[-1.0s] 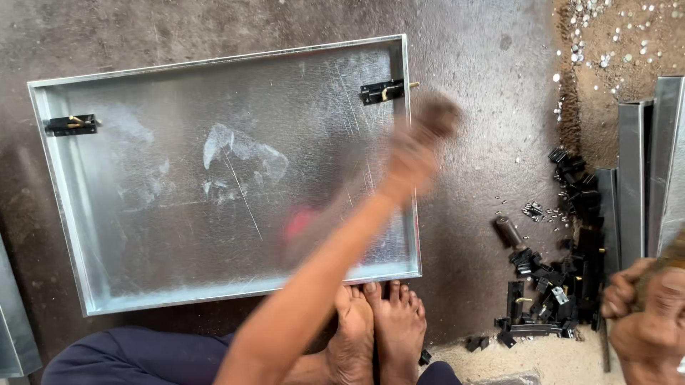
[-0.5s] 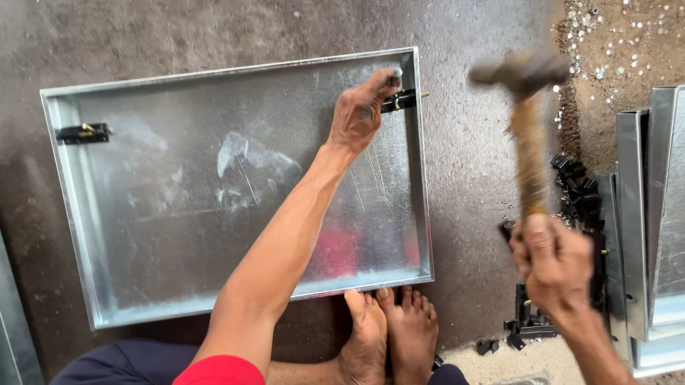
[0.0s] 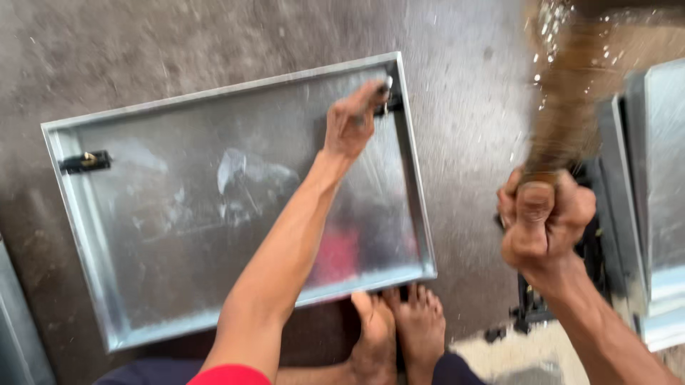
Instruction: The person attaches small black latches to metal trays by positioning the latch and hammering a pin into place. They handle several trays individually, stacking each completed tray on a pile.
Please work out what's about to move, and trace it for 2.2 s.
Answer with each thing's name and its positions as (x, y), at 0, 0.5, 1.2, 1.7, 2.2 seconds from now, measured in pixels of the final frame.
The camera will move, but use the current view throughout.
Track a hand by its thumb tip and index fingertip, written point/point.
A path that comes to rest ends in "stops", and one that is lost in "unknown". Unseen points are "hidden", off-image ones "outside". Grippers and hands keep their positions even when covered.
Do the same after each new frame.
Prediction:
wooden-handled hammer: (562, 96) (581, 83) (566, 180) (599, 197) (490, 175)
small metal punch: (370, 102) (369, 95) (414, 122) (506, 218) (352, 96)
left hand: (374, 99)/(382, 84) (376, 92)/(381, 77) (425, 125)/(426, 114) (502, 228)/(515, 222) (358, 90)/(363, 69)
right hand: (526, 195)/(500, 203) (497, 180)/(492, 191) (567, 243)/(551, 266) (589, 256)/(564, 277) (504, 231)/(494, 255)

